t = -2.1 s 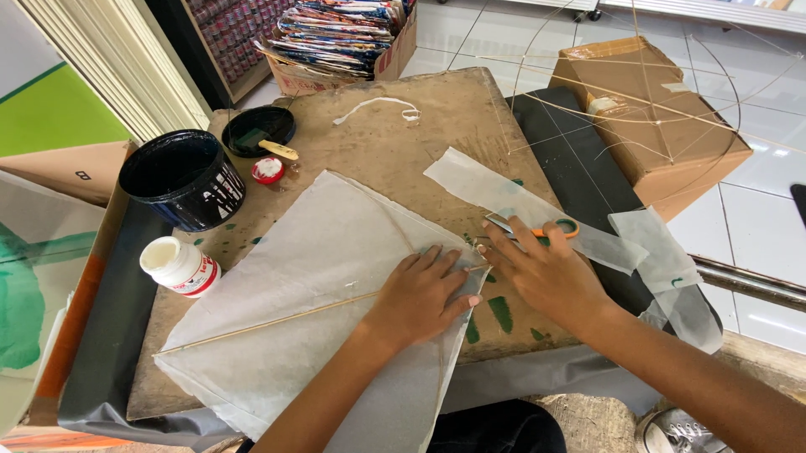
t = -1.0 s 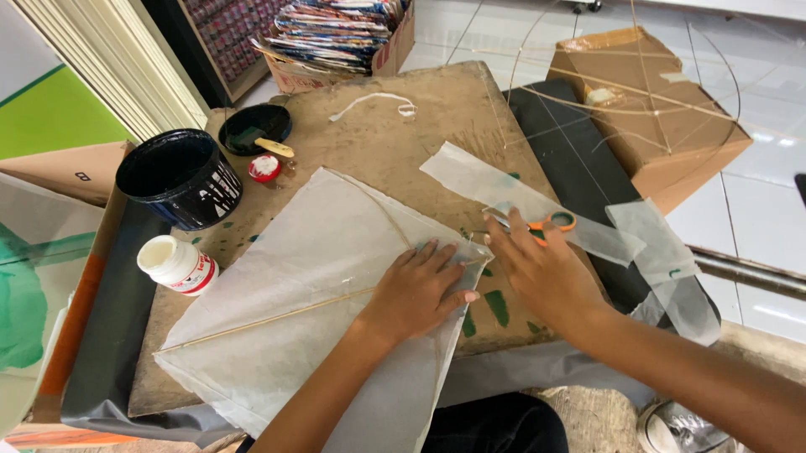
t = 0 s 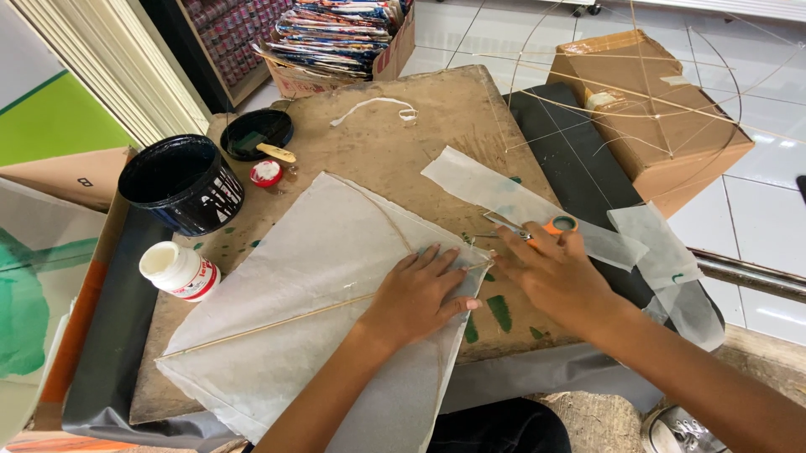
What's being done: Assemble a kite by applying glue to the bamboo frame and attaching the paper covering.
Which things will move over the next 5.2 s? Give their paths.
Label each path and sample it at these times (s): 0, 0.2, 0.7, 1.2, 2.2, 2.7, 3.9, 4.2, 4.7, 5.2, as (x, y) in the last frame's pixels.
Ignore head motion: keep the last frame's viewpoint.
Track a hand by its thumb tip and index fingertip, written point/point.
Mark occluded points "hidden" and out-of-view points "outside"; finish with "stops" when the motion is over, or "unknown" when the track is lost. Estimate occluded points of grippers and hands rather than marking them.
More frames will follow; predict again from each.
right hand: (528, 271)/(496, 258) (539, 259)/(500, 223) (494, 260)/(488, 231) (496, 268)/(482, 236) (519, 278)/(513, 218) (516, 276)/(501, 226) (512, 282)/(473, 243) (516, 278)/(492, 234) (526, 271)/(498, 219) (517, 268)/(493, 213)

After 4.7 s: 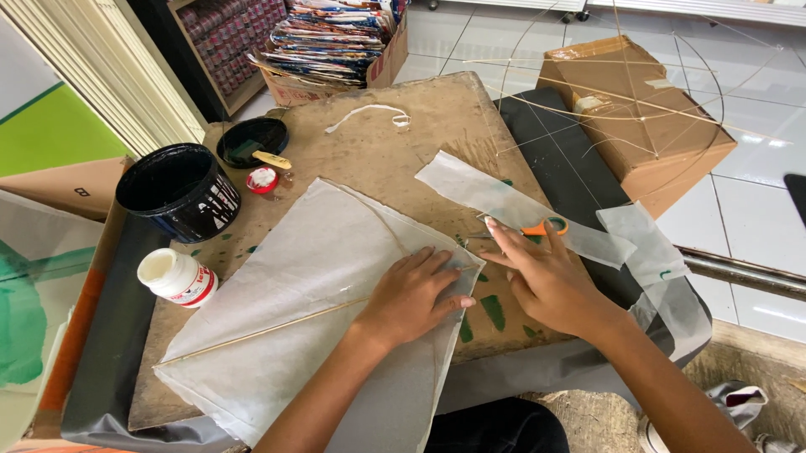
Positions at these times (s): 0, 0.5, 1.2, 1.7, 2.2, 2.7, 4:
white glue jar with red label: (178, 278) (178, 278) (178, 278) (178, 278) (183, 282) (200, 276) (215, 262)
left hand: (471, 297)/(459, 274) (474, 295)/(460, 271) (416, 259)/(420, 229) (276, 256)/(273, 231) (153, 284)/(146, 262) (166, 290)/(139, 254) (204, 281)/(138, 222)
right hand: (517, 271)/(488, 221) (509, 268)/(483, 216) (482, 260)/(466, 213) (375, 257)/(357, 204) (196, 281)/(164, 240) (212, 253)/(186, 262) (232, 256)/(192, 267)

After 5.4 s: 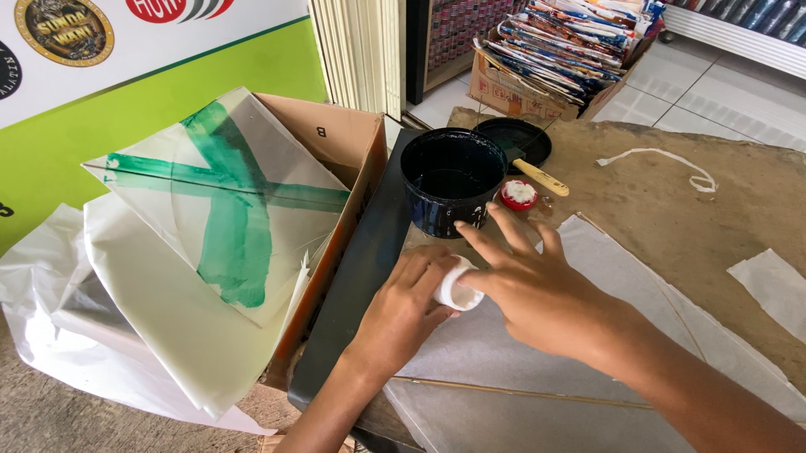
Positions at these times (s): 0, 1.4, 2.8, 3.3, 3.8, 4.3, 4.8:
white glue jar with red label: (458, 284) (457, 276) (444, 273) stops
left hand: (457, 314)/(460, 263) (462, 310)/(454, 252) (456, 283)/(429, 231) (648, 352)/(671, 331) (713, 376)/(731, 356) (684, 335)/(662, 299) (670, 312)/(664, 270)
right hand: (529, 289)/(469, 293) (514, 289)/(469, 281) (542, 270)/(500, 244) outside/(781, 343) outside outside/(794, 323) (737, 325)/(714, 270)

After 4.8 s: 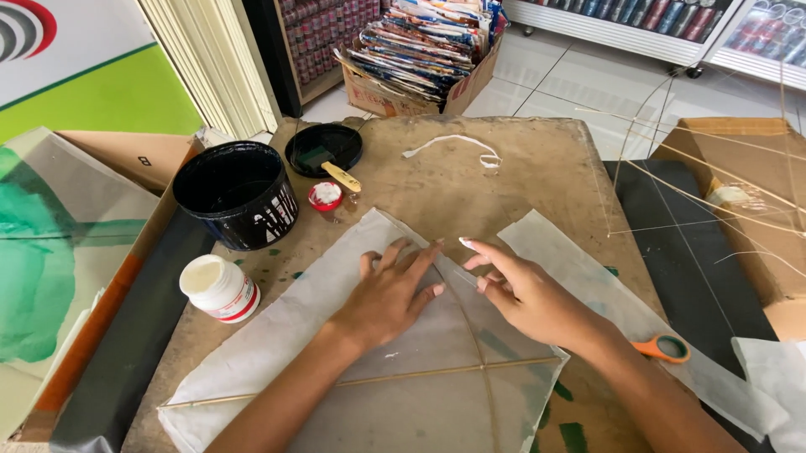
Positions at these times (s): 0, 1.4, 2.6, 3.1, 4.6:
left hand: (438, 285)/(440, 247) (381, 245)/(389, 222) (374, 241)/(367, 194) (372, 242)/(370, 195) (362, 241)/(372, 197)
right hand: (486, 286)/(468, 240) (422, 244)/(410, 200) (389, 239)/(385, 216) (395, 245)/(398, 234) (417, 277)/(415, 248)

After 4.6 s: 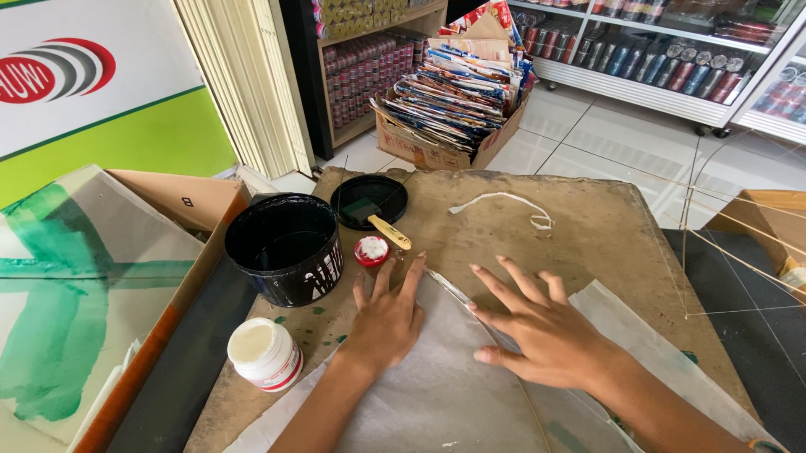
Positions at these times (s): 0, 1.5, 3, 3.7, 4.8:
left hand: (411, 304)/(423, 257) (418, 306)/(423, 260) (414, 307)/(424, 261) (410, 305)/(416, 251) (431, 304)/(420, 257)
right hand: (476, 351)/(468, 315) (529, 407)/(517, 353) (471, 340)/(465, 291) (437, 320)/(435, 282) (529, 401)/(515, 337)

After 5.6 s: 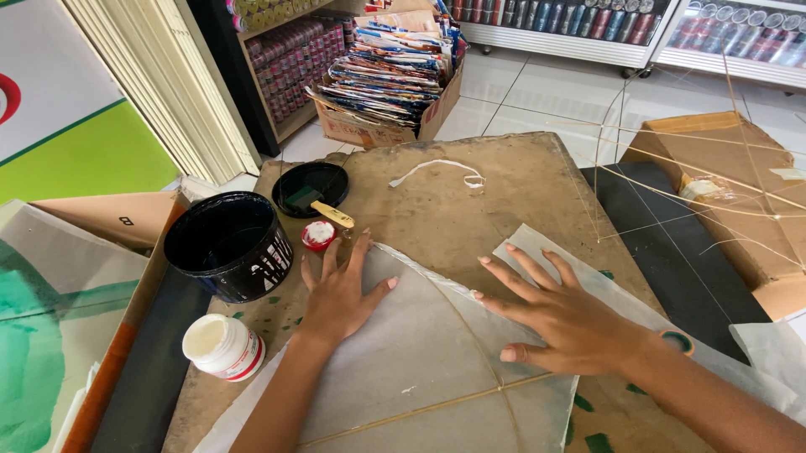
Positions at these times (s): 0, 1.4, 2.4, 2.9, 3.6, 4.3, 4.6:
white paper kite with bamboo frame: (393, 371) (393, 371) (393, 371) (391, 390) (408, 434) (409, 427) (406, 427)
left hand: (394, 278)/(370, 235) (390, 280)/(367, 236) (380, 266)/(367, 235) (369, 264)/(360, 235) (351, 298)/(348, 298) (351, 278)/(358, 272) (351, 288)/(356, 270)
right hand: (500, 357)/(472, 298) (527, 368)/(507, 312) (523, 324)/(505, 295) (430, 295)/(435, 245) (414, 312)/(422, 261) (394, 276)/(392, 249) (391, 298)/(388, 263)

